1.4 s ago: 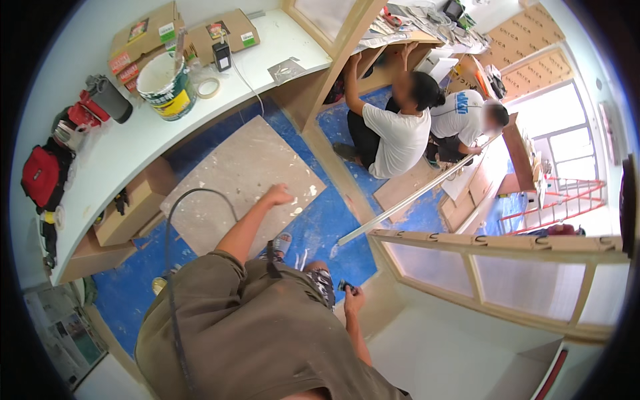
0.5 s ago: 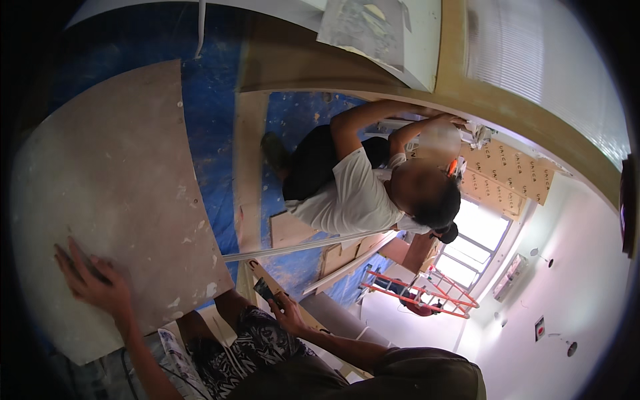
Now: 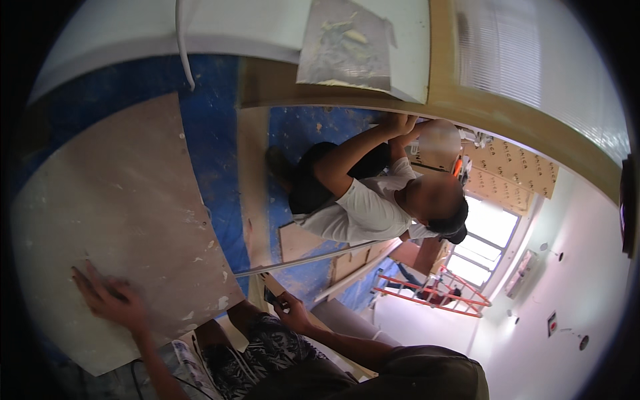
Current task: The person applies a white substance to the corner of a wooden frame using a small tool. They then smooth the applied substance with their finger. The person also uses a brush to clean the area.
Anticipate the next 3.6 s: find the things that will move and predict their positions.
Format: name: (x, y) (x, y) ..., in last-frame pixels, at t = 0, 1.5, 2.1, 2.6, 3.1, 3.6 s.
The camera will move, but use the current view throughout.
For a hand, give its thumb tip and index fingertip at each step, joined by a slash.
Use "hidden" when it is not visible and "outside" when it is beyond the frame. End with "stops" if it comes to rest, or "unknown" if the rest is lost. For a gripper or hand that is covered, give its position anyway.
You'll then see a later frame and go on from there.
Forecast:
dark folded piece of sandpaper: (272, 298) (373, 222) (363, 190) (368, 179) (394, 206) (368, 204)
left hand: (105, 278)/(85, 259) (303, 199)/(306, 175) (206, 63)/(201, 72) (153, 64)/(150, 87) (392, 222)/(402, 180) (376, 220)/(367, 185)
right hand: (274, 304)/(278, 301) (375, 220)/(370, 220) (367, 187)/(363, 188) (371, 179)/(364, 177) (406, 198)/(397, 192) (457, 58)/(454, 58)

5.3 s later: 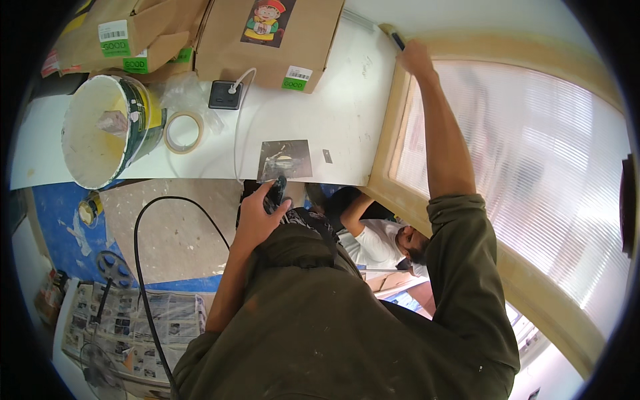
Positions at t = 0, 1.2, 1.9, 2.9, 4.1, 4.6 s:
wide paintbrush with black and yellow handle: (396, 39) (354, 222) (358, 188) (342, 245) (340, 253) (371, 190)
dark folded piece of sandpaper: (275, 194) (290, 188) (298, 197) (359, 166) (358, 164) (350, 122)
left hand: (290, 204)/(276, 184) (297, 201)/(291, 181) (309, 209)/(302, 189) (361, 176)/(357, 172) (363, 171)/(360, 165) (355, 121)/(348, 120)
right hand: (399, 58)/(406, 57) (361, 242)/(366, 227) (356, 212)/(363, 201) (340, 268)/(347, 255) (337, 274)/(343, 262) (361, 216)/(367, 205)

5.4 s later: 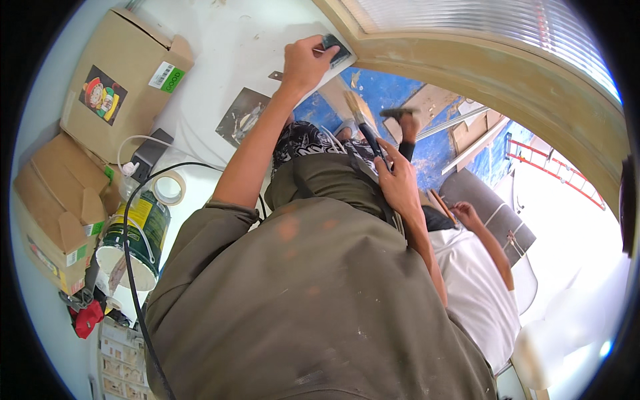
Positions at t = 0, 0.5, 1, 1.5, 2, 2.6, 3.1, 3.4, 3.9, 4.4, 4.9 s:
wide paintbrush with black and yellow handle: (366, 129) (369, 140) (370, 143) (370, 144) (370, 142) (333, 32) (344, 106) (299, 14) outside outside (315, 57)
dark folded piece of sandpaper: (335, 49) (341, 52) (341, 53) (330, 47) (326, 42) (262, 59) (270, 102) (277, 118) (290, 118) (276, 119) (269, 123)
left hand: (336, 50)/(330, 48) (343, 51)/(334, 52) (342, 50)/(333, 55) (335, 46)/(328, 52) (328, 38)/(320, 47) (253, 56)/(260, 67) (271, 101)/(271, 105) (284, 116)/(280, 116) (294, 119)/(287, 114) (280, 117)/(275, 116) (275, 117)/(267, 113)
right hand: (378, 159)/(379, 138) (380, 169)/(383, 149) (382, 171)/(385, 151) (380, 171)/(383, 152) (381, 169)/(382, 150) (365, 73)/(364, 50) (373, 133)/(373, 110) (323, 37)/(323, 21) outside outside (351, 67)/(338, 48)

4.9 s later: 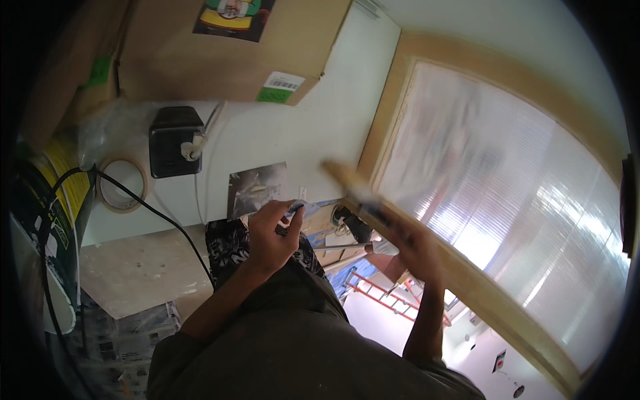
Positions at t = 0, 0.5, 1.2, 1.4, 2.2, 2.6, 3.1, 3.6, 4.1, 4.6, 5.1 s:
wide paintbrush with black and yellow handle: (364, 197) (341, 125) (342, 136) (318, 194) (331, 255) (316, 166) (318, 172) stops
dark folded piece of sandpaper: (291, 212) (245, 252) (285, 192) (284, 217) (269, 241) (278, 194) (295, 216) (308, 234) (317, 237) (313, 242) (308, 242)
small metal blade: (302, 193) (302, 193) hidden hidden (287, 232) (300, 185) (364, 106) (405, 42) (404, 40) (399, 54) (399, 66)
left hand: (301, 212)/(298, 204) (257, 249)/(252, 248) (276, 201)/(290, 188) (274, 220)/(288, 211) (277, 230)/(281, 224) (309, 178)/(303, 180) (322, 147)/(319, 149) (322, 228)/(323, 221) (330, 231)/(329, 224) (324, 234)/(324, 227) (319, 233)/(319, 228)
right hand: (387, 226)/(382, 205) (354, 164)/(353, 141) (349, 175)/(349, 155) (334, 228)/(331, 209) (346, 270)/(344, 253) (319, 204)/(325, 187) (369, 116)/(366, 104) (409, 41)/(409, 35) (403, 39)/(408, 40) (399, 55)/(407, 59) (398, 67)/(404, 71)

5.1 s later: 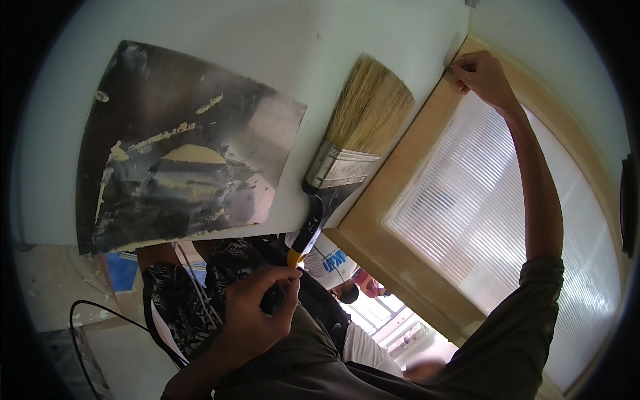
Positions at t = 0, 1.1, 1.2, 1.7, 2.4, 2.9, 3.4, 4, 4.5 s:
dark folded piece of sandpaper: (273, 299) (266, 295) (267, 295) (271, 291) (267, 288) (266, 287) (271, 286) (269, 285) (275, 283)
small metal blade: (449, 67) (449, 68) (447, 71) (458, 64) (449, 65) (450, 80) (450, 84) (446, 88) (455, 87)
left hand: (294, 284)/(295, 275) (288, 283)/(287, 273) (288, 282)/(287, 272) (290, 280)/(289, 269) (284, 275)/(285, 266) (284, 273)/(285, 265) (290, 272)/(291, 263) (289, 271)/(290, 260) (294, 270)/(295, 259)
right hand: (456, 66)/(457, 75) (452, 65)/(458, 74) (450, 68)/(456, 77) (457, 62)/(461, 72) (449, 65)/(455, 74) (451, 73)/(452, 84) (451, 78)/(449, 83) (449, 84)/(448, 90) (458, 83)/(454, 85)

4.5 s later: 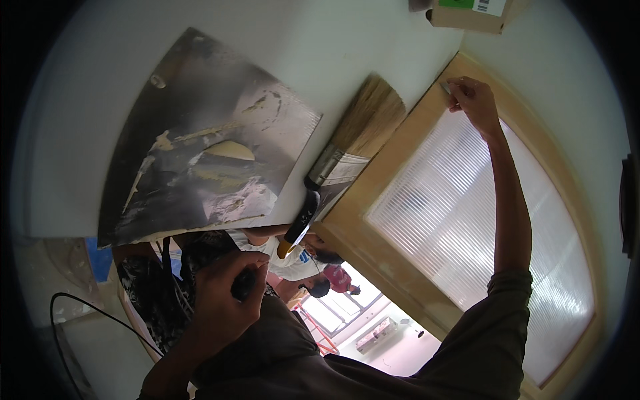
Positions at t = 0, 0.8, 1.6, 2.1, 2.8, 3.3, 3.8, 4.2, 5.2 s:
dark folded piece of sandpaper: (244, 284) (237, 278) (232, 273) (229, 272) (230, 271) (227, 273) (229, 273) (231, 271) (302, 106)
small metal blade: (446, 87) (456, 55) (454, 51) (450, 55) (454, 53) (453, 54) (454, 55) (448, 64) (458, 70)
left hand: (264, 271)/(264, 261) (255, 265)/(255, 254) (250, 261)/(249, 251) (248, 260)/(248, 248) (249, 260)/(248, 249) (247, 260)/(246, 249) (248, 261)/(247, 247) (249, 257)/(250, 245) (311, 123)/(324, 57)
right hand: (450, 83)/(445, 84) (455, 58)/(455, 55) (458, 51)/(459, 56) (453, 55)/(453, 59) (457, 52)/(457, 58) (455, 58)/(455, 64) (458, 55)/(456, 61) (452, 62)/(451, 68) (452, 78)/(445, 82)

